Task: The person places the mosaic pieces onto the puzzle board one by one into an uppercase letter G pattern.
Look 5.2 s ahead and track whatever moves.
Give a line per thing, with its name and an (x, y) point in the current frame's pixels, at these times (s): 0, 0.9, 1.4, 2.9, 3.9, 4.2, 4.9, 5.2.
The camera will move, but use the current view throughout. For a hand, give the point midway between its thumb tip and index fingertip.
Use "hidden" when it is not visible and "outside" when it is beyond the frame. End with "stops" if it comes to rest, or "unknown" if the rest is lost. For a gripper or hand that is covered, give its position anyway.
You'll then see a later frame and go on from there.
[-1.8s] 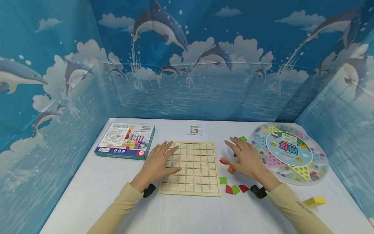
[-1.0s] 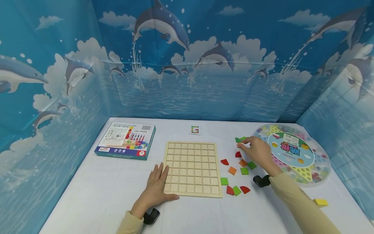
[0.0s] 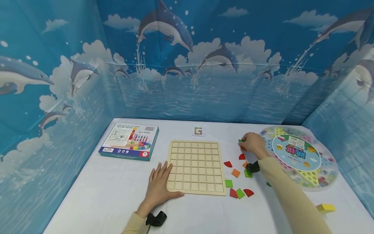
dark green quarter-circle tile: (241, 141) (214, 141) (189, 148) (182, 151) stops
right hand: (247, 143) (221, 141) (196, 146) (189, 149) (239, 133) (251, 138) (254, 142) (252, 142)

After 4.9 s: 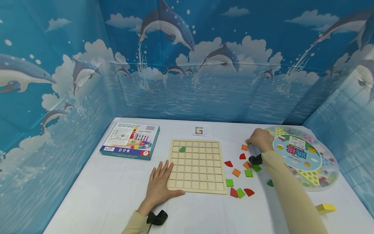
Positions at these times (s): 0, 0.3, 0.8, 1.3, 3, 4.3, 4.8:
light green square tile: (248, 141) (246, 141) (244, 140) (219, 142) (188, 149) stops
right hand: (254, 142) (253, 141) (250, 140) (225, 142) (196, 148) (238, 140) (250, 144)

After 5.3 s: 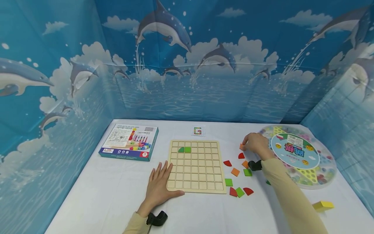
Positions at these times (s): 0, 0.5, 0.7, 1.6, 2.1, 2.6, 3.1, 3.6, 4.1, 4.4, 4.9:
orange square tile: (243, 147) (239, 146) (233, 144) (195, 150) stops
right hand: (248, 148) (245, 147) (238, 146) (201, 148) (201, 149) (201, 149) (204, 147) (233, 149) (254, 165) (261, 174) (273, 181)

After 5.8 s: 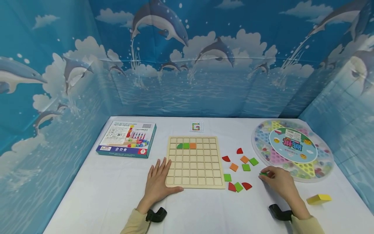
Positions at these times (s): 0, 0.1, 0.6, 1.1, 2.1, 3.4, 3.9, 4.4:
dark green quarter-circle tile: (264, 174) (262, 174) (259, 174) (224, 156) (199, 146) stops
right hand: (267, 176) (266, 175) (263, 175) (230, 157) (205, 145) (235, 148) (250, 168) (250, 171)

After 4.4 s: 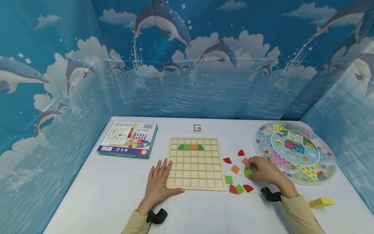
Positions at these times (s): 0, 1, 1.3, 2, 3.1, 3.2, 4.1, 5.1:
light green square tile: (248, 172) (210, 158) (192, 154) (180, 153) stops
right hand: (252, 174) (216, 159) (198, 154) (187, 152) (198, 153) (205, 153) (241, 166) (241, 170)

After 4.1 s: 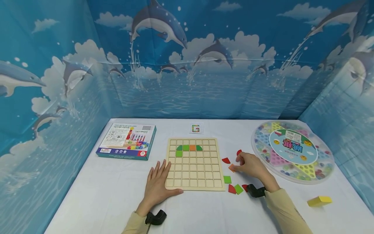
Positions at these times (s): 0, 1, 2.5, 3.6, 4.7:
orange square tile: (233, 168) (235, 169) (178, 159) stops
right hand: (239, 166) (239, 170) (185, 158) (186, 160) (233, 175)

